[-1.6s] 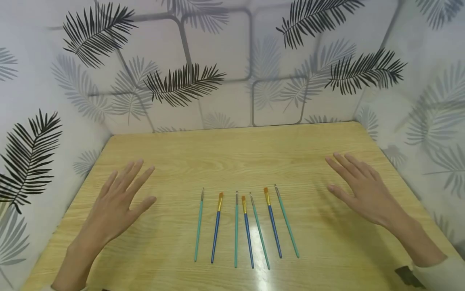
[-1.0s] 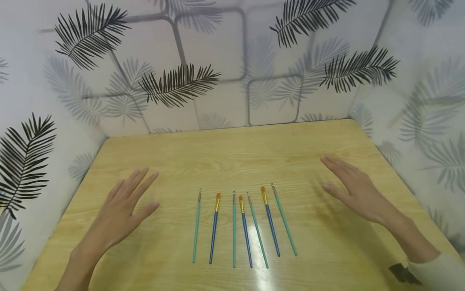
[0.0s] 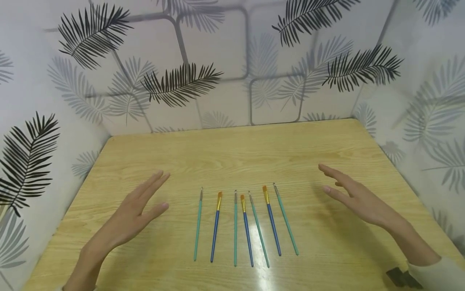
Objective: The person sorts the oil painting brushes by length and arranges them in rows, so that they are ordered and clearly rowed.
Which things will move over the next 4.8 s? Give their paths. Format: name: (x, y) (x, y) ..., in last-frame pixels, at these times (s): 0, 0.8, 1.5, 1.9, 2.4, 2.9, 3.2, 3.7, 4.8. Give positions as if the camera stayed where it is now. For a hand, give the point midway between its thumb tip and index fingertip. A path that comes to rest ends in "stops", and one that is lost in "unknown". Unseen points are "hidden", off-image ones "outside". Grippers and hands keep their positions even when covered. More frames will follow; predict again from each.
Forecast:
left hand: (173, 186) (177, 187) (182, 186) (186, 186) (191, 190) (199, 196) (203, 199) (205, 199) (213, 205)
right hand: (317, 174) (313, 175) (307, 178) (301, 181) (298, 183) (295, 185) (289, 188) (283, 191) (275, 199)

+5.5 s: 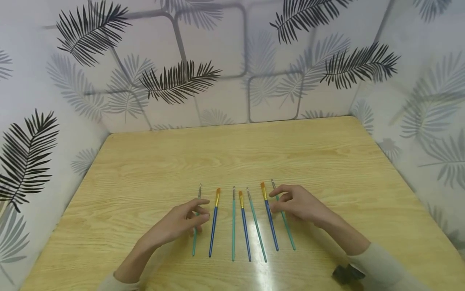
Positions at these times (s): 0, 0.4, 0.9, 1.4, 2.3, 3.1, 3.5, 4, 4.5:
left hand: (212, 203) (213, 205) (214, 206) (219, 209) stops
right hand: (267, 198) (266, 200) (266, 201) (268, 202) (266, 204) (265, 206) stops

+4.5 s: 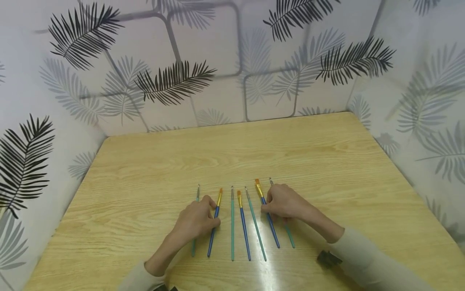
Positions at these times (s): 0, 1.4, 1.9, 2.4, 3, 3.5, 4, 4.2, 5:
blue paintbrush with gold ferrule: (216, 221) (215, 210) (215, 208) (215, 207) (217, 202) (215, 197) (211, 190) (210, 187) (204, 177)
blue paintbrush with gold ferrule: (267, 212) (267, 203) (267, 202) (264, 200) (261, 194) (260, 187) (259, 184) (259, 182) (256, 175)
left hand: (219, 209) (218, 199) (219, 197) (219, 197) (220, 193) (219, 190) (216, 185) (214, 182) (209, 174)
right hand: (266, 207) (264, 197) (263, 196) (261, 193) (258, 186) (258, 180) (256, 178) (256, 177) (254, 169)

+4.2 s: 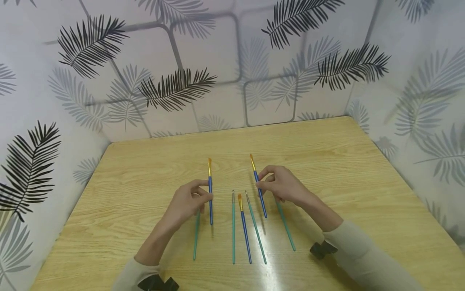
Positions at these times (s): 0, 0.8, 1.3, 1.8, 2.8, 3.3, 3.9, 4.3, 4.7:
blue paintbrush with gold ferrule: (211, 190) (205, 180) (206, 176) (209, 173) (208, 168) (212, 166) (214, 166) stops
blue paintbrush with gold ferrule: (259, 185) (256, 178) (253, 174) (253, 171) (247, 166) (246, 165) (241, 165) (237, 164) (235, 163)
left hand: (215, 185) (210, 177) (211, 171) (213, 168) (213, 164) (216, 163) stops
right hand: (256, 179) (254, 172) (250, 168) (251, 166) (246, 162) (245, 161) (241, 161) (237, 161) (235, 160)

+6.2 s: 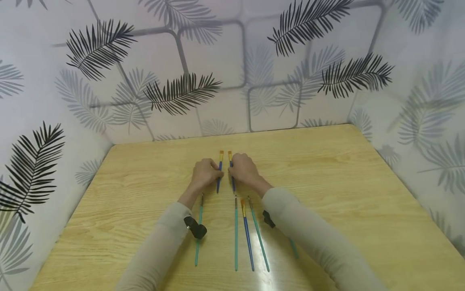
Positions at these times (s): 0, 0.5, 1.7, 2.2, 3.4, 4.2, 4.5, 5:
left hand: (223, 170) (223, 174) (224, 173) (220, 170) (206, 167) (205, 175) (205, 177) (207, 183)
right hand: (235, 169) (235, 168) (234, 167) (235, 163) (245, 164) (248, 168) (249, 170) (250, 174)

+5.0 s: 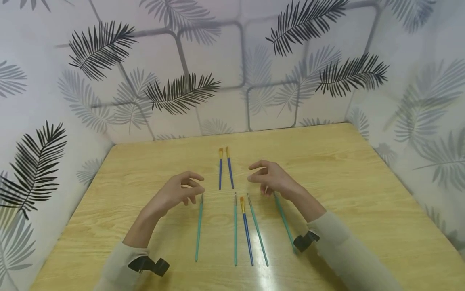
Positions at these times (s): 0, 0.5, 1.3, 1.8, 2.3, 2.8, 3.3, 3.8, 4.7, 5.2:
left hand: (207, 181) (208, 185) (209, 189) (211, 192) (213, 194) (218, 196) (224, 200) (230, 203) (232, 207) (233, 208)
right hand: (249, 171) (248, 174) (248, 179) (248, 183) (248, 186) (248, 189) (247, 192) (247, 196) (246, 203) (246, 207)

